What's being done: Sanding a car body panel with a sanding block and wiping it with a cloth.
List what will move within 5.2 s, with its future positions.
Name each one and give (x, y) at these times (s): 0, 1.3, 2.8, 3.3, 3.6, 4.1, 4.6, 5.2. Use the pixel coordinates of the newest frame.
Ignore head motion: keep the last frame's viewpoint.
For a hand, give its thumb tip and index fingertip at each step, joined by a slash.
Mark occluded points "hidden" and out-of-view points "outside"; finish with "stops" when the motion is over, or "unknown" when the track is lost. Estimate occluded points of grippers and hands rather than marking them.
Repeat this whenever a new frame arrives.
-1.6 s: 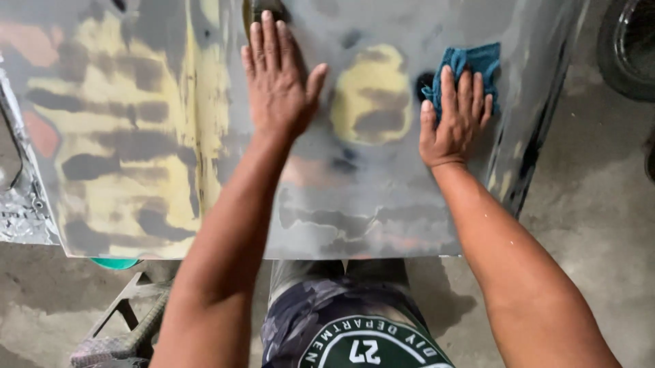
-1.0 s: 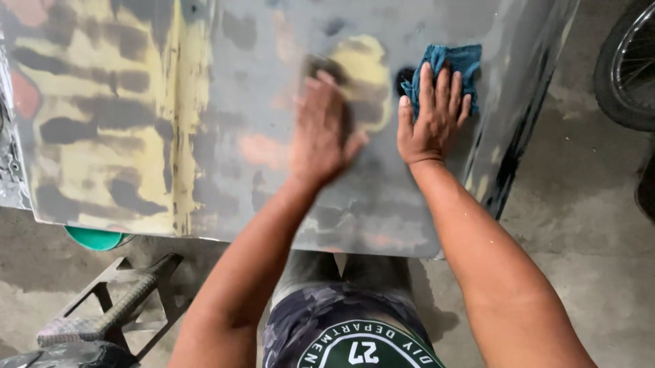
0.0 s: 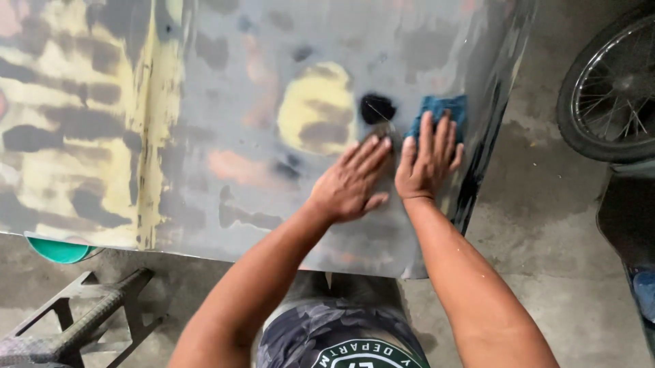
dark sanding block with sandpaper: (377, 143) (341, 66) (165, 163) (170, 166) (168, 164) (177, 130) (385, 109) outside
blue cloth: (438, 123) (446, 125) (284, 91) (186, 98) outside (394, 100) (432, 97) (454, 99)
left hand: (382, 182)/(374, 134) (370, 122)/(348, 70) (213, 194)/(177, 161) (217, 197)/(182, 165) (218, 195)/(180, 163) (228, 166)/(189, 129) (379, 157)/(382, 109) (376, 68)/(373, 27)
right hand: (401, 142)/(418, 113) (410, 138)/(437, 114) (286, 137)/(269, 107) (182, 145)/(162, 114) (357, 27)/outside (381, 129)/(386, 93) (404, 121)/(419, 91) (427, 114)/(453, 93)

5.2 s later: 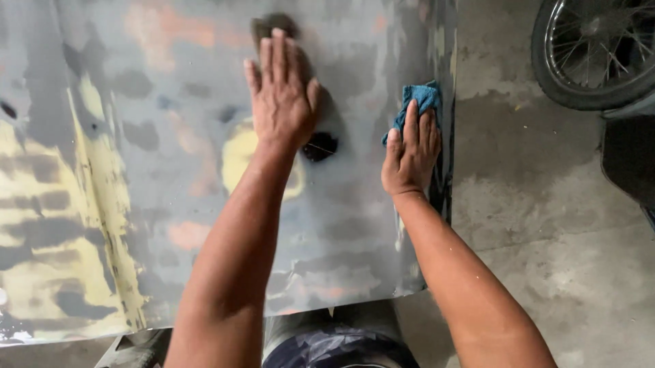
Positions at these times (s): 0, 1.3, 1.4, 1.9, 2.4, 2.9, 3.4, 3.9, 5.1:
dark sanding block with sandpaper: (275, 39) (297, 67) (360, 143) (317, 152) (211, 127) (137, 205) (156, 287) (164, 296) (382, 246)
blue cloth: (417, 112) (418, 114) (416, 112) (402, 114) (403, 112) (407, 118) (243, 254) (346, 163) (440, 244)
left hand: (332, 101)/(319, 60) (338, 120)/(312, 74) (367, 206)/(374, 155) (305, 186)/(289, 142) (255, 165)/(228, 130) (218, 211)/(176, 189) (206, 290)/(168, 274) (219, 299)/(178, 283) (401, 276)/(390, 238)
right hand: (393, 134)/(414, 106) (394, 137)/(416, 108) (392, 135)/(413, 106) (375, 141)/(388, 109) (377, 142)/(393, 108) (376, 141)/(396, 107) (249, 282)/(233, 262) (321, 192)/(327, 159) (442, 238)/(441, 221)

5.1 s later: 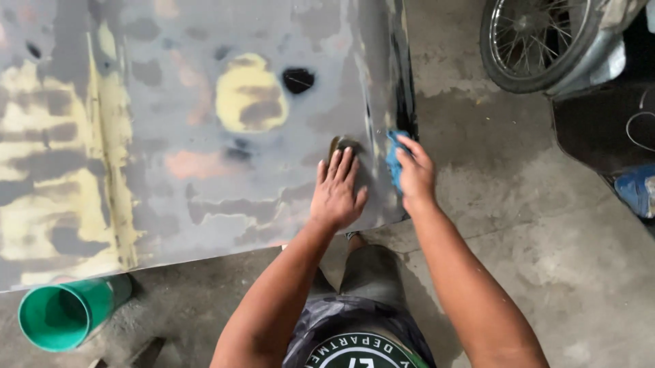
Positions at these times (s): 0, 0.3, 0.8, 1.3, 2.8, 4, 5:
dark sanding block with sandpaper: (343, 155) (346, 154) (348, 134) (357, 143) outside (273, 51) outside
blue cloth: (398, 158) (322, 132) (293, 119) (245, 49) (256, 43) (204, 58) (202, 66)
left hand: (365, 186)/(351, 153) (320, 152)/(295, 127) (310, 135)/(298, 108) (275, 64)/(258, 32) (288, 72)/(271, 34) (233, 77)/(198, 47) (233, 83)/(203, 56)
right hand: (398, 151)/(396, 138) (365, 136)/(367, 112) (350, 165)/(339, 141) (346, 180)/(351, 146) (291, 43)/(293, 4) (288, 88)/(274, 59) (287, 46)/outside

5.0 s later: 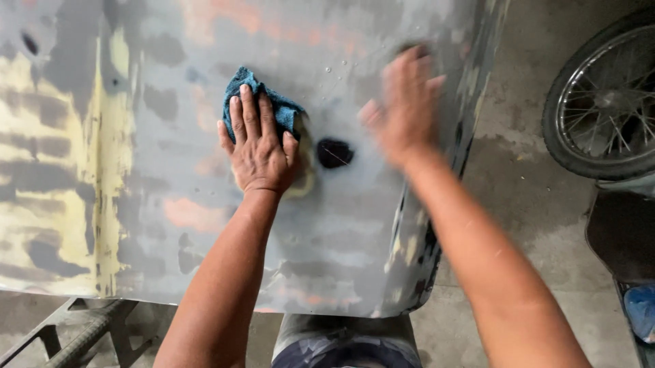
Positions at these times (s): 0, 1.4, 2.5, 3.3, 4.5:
dark sanding block with sandpaper: (411, 65) (348, 113) (365, 184) (421, 135) (321, 236)
right hand: (366, 109)/(393, 60) (343, 166)/(338, 118) (346, 231)/(357, 182) (377, 183)/(405, 131) (333, 276)/(314, 241)

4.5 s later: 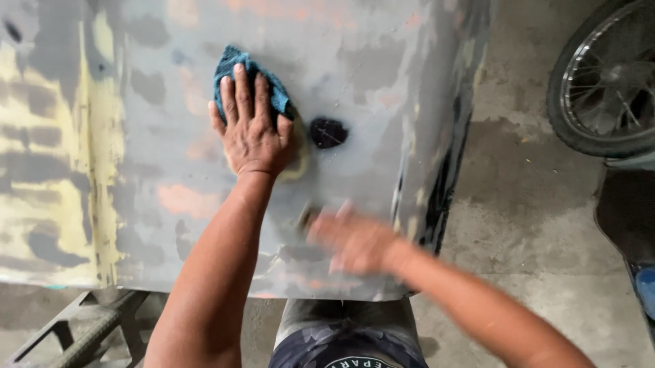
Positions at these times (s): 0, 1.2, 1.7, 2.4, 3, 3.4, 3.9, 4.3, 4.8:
dark sanding block with sandpaper: (318, 223) (379, 67) (332, 101) (412, 136) (448, 160) (451, 160) (441, 142) (414, 170) (401, 242)
blue cloth: (249, 87) (230, 100) (213, 111) (232, 73) (402, 180) (302, 67) (286, 239) (334, 231) (187, 241)
left hand: (281, 117)/(258, 73) (262, 130)/(246, 88) (244, 136)/(218, 98) (264, 102)/(242, 59) (400, 214)/(416, 185) (329, 107)/(318, 60) (291, 270)/(297, 238) (351, 256)/(351, 231) (211, 259)/(190, 232)
right hand: (331, 263)/(312, 228) (350, 116)/(363, 66) (322, 151)/(315, 107) (373, 168)/(403, 129) (447, 181)/(450, 153) (438, 175)/(448, 153) (408, 167)/(431, 134) (387, 199)/(403, 164) (360, 256)/(390, 228)

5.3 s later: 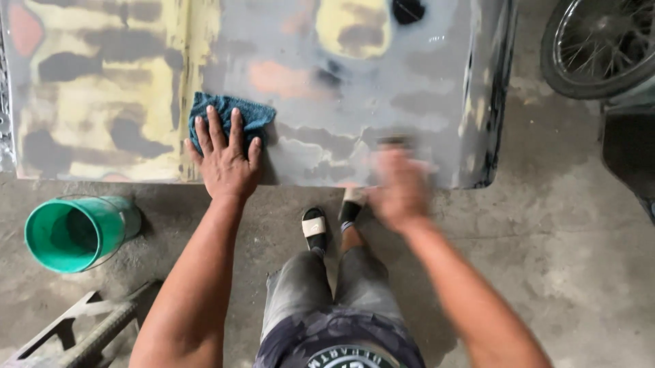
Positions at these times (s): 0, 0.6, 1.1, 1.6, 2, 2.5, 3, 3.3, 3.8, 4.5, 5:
dark sanding block with sandpaper: (396, 155) (442, 131) (437, 118) (454, 101) (392, 111) (385, 110) (364, 126) (317, 141) (347, 122) (287, 150) (299, 166)
blue cloth: (228, 123) (238, 108) (228, 106) (230, 106) (232, 104) (231, 108) (230, 108) (226, 107) (241, 111) (240, 114) (240, 116)
left hand: (259, 140)/(237, 110) (267, 131)/(243, 97) (264, 126)/(236, 93) (264, 126)/(237, 94) (264, 125)/(236, 94) (264, 127)/(237, 96) (261, 129)/(234, 97) (260, 126)/(232, 95) (266, 143)/(252, 104) (262, 142)/(246, 102) (262, 141)/(245, 104)
right hand: (365, 184)/(384, 149) (389, 147)/(409, 126) (390, 131)/(432, 108) (405, 127)/(438, 96) (370, 145)/(385, 110) (369, 146)/(373, 109) (355, 161)/(351, 131) (308, 179)/(309, 144) (313, 146)/(340, 114) (281, 193)/(287, 151) (292, 210)/(295, 169)

